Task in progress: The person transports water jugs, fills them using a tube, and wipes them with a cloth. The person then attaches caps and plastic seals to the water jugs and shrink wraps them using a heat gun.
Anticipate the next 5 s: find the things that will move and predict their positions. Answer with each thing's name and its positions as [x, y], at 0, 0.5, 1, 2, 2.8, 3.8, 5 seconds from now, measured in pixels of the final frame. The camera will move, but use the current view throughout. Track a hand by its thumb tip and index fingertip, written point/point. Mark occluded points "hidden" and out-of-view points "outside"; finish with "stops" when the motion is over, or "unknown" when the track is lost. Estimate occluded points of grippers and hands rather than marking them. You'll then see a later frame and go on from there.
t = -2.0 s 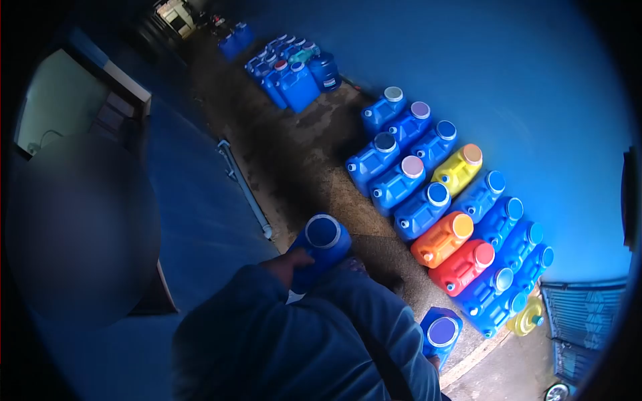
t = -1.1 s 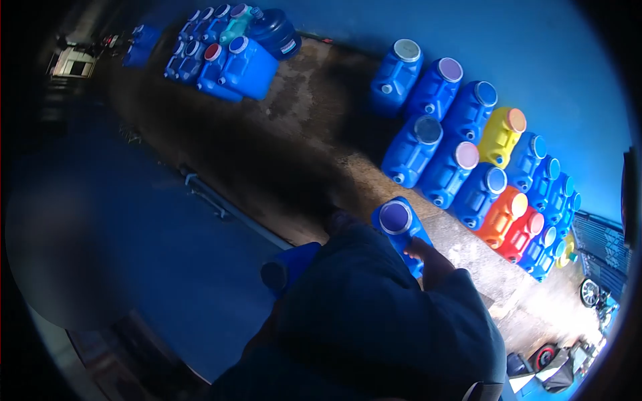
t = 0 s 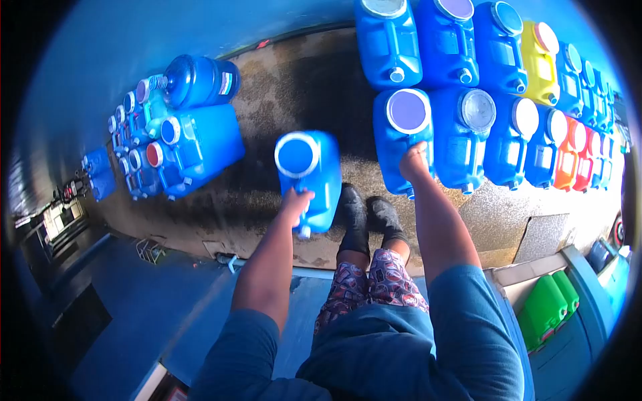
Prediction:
blue jug with white-rimmed blue cap: [309, 180] [332, 45] [332, 45] hidden hidden hidden hidden
left hand: [313, 194]/[309, 194] [323, 89]/[311, 71] [253, 284]/[246, 280] [579, 238]/[578, 225] unknown
right hand: [412, 148]/[417, 150] [402, 159]/[416, 149] [438, 311]/[444, 305] [543, 333]/[541, 331] [505, 363]/[501, 362] [485, 379]/[484, 379] outside

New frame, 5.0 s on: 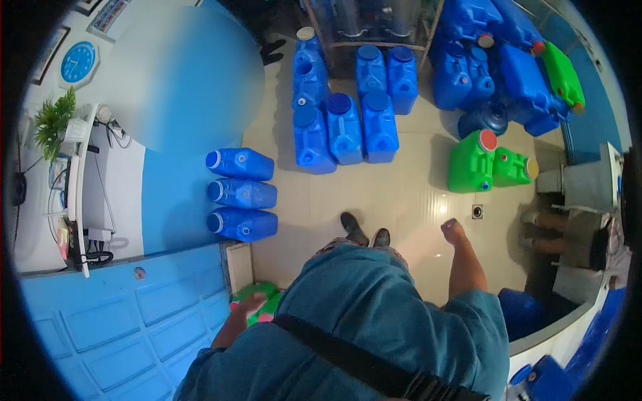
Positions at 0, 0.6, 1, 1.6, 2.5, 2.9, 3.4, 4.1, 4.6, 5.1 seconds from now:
blue jug with dark blue cap: [344, 130] [344, 130] [344, 130] [351, 133] [413, 268] [494, 316] [522, 319] [553, 314] [556, 331] [550, 339]
dark blue screw cap: [339, 103] [339, 103] [339, 103] [340, 108] [372, 299] [521, 365] [559, 298] [502, 347] [512, 363] [488, 366]
left hand: [267, 300]/[266, 299] [272, 262]/[269, 263] [347, 316]/[344, 320] [428, 305]/[429, 312] [496, 302]/[491, 316] [540, 289]/[537, 302] [563, 337]/[540, 339] [525, 335]/[535, 343] [518, 355]/[525, 361] [509, 359]/[512, 366]
right hand: [441, 225]/[445, 225] [384, 137]/[388, 135] [348, 135]/[352, 135] [340, 138]/[345, 139] [410, 246]/[401, 238] [508, 326]/[498, 329] [551, 327]/[554, 330] [492, 365]/[475, 348] [505, 351]/[493, 376] [486, 362]/[466, 371]

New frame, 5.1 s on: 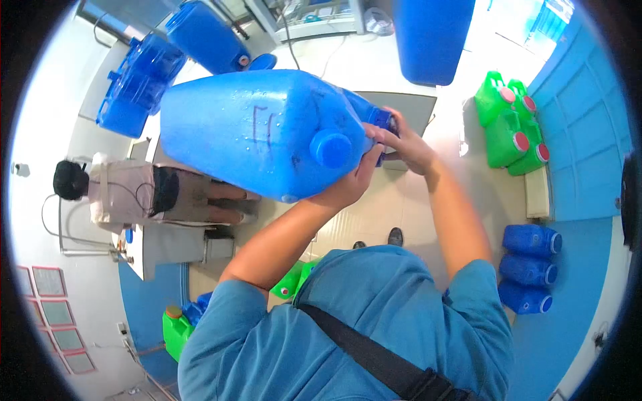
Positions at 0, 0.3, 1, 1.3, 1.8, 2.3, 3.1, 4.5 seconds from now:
blue jug with dark blue cap: [266, 133] [224, 98] [271, 116] [305, 128] [316, 136] [296, 130] [285, 57] [409, 14]
blue jug with black lettering: [431, 40] [431, 40] [431, 40] [431, 40] [431, 40] [431, 40] [433, 12] [492, 270]
dark blue screw cap: [387, 130] [428, 144] [423, 146] [400, 129] [396, 132] [359, 179] outside outside
left hand: [378, 147]/[375, 137] [337, 117]/[336, 115] [363, 117]/[353, 106] [380, 130]/[366, 111] [364, 129]/[347, 110] [303, 64]/[308, 67] outside outside
right hand: [379, 128]/[389, 112] [417, 154]/[444, 120] [417, 164]/[451, 114] [394, 153]/[416, 94] [387, 150]/[415, 97] [459, 122]/[461, 90] outside [504, 272]/[505, 281]

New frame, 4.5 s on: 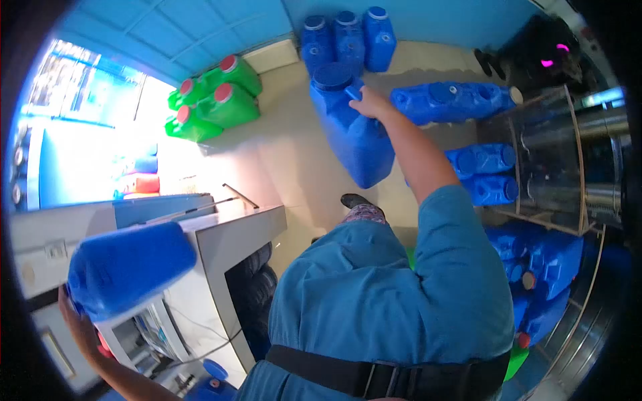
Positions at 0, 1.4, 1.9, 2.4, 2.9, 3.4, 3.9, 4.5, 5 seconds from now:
blue jug with dark blue cap: [130, 269] [119, 240] stops
blue jug with black lettering: [352, 125] [465, 110] [472, 114] hidden hidden hidden hidden hidden hidden
pink cloth: [109, 342] [109, 342] [109, 342] [109, 342] [109, 342] [109, 342] [109, 342] [109, 342] [110, 366]
left hand: [75, 303]/[61, 286] [274, 237]/[263, 233] [288, 284]/[277, 277] [291, 357]/[284, 353] outside outside outside stops
right hand: [352, 104]/[361, 96] [445, 126]/[458, 123] [395, 177]/[398, 168] [299, 225]/[292, 212] [205, 371]/[201, 373] [180, 396]/[180, 391] outside [117, 378]/[107, 367] [114, 370]/[111, 364]

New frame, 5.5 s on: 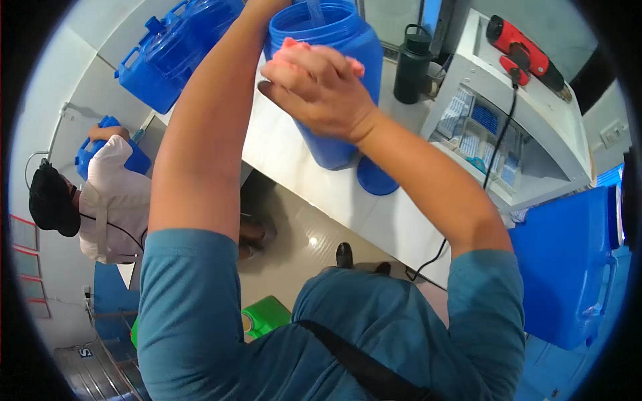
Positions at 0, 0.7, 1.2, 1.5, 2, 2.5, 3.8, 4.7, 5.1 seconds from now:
pink cloth: [313, 58] [342, 94] [358, 115] [397, 65] [391, 61] [380, 123] outside [331, 144] [268, 48]

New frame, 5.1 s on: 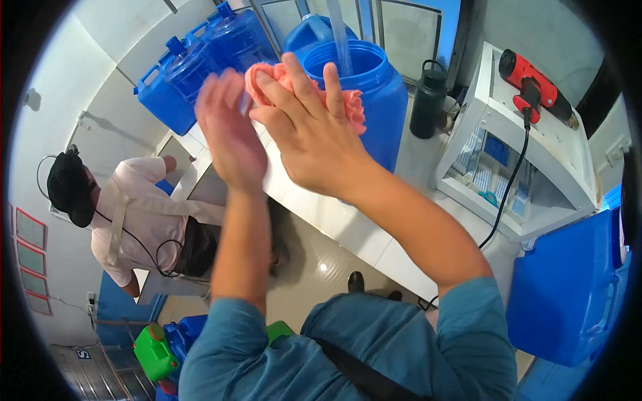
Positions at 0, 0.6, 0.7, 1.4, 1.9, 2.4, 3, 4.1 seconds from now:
pink cloth: [301, 95] [285, 72] [284, 74] [301, 42] [314, 162] [297, 101] [354, 217] [386, 201]
left hand: [225, 109]/[226, 77] [283, 62]/[272, 61] [283, 62]/[277, 57] [295, 39]/[299, 21] [308, 145]/[304, 134] [301, 91]/[312, 87] [341, 200]/[356, 199] [371, 224]/[343, 196]
right hand: [279, 135]/[269, 117] [431, 98]/[438, 74] [409, 90]/[416, 71] [401, 99]/[405, 72] [399, 101]/[406, 74] [401, 104]/[405, 74] [386, 173]/[400, 145] [383, 218]/[395, 193]

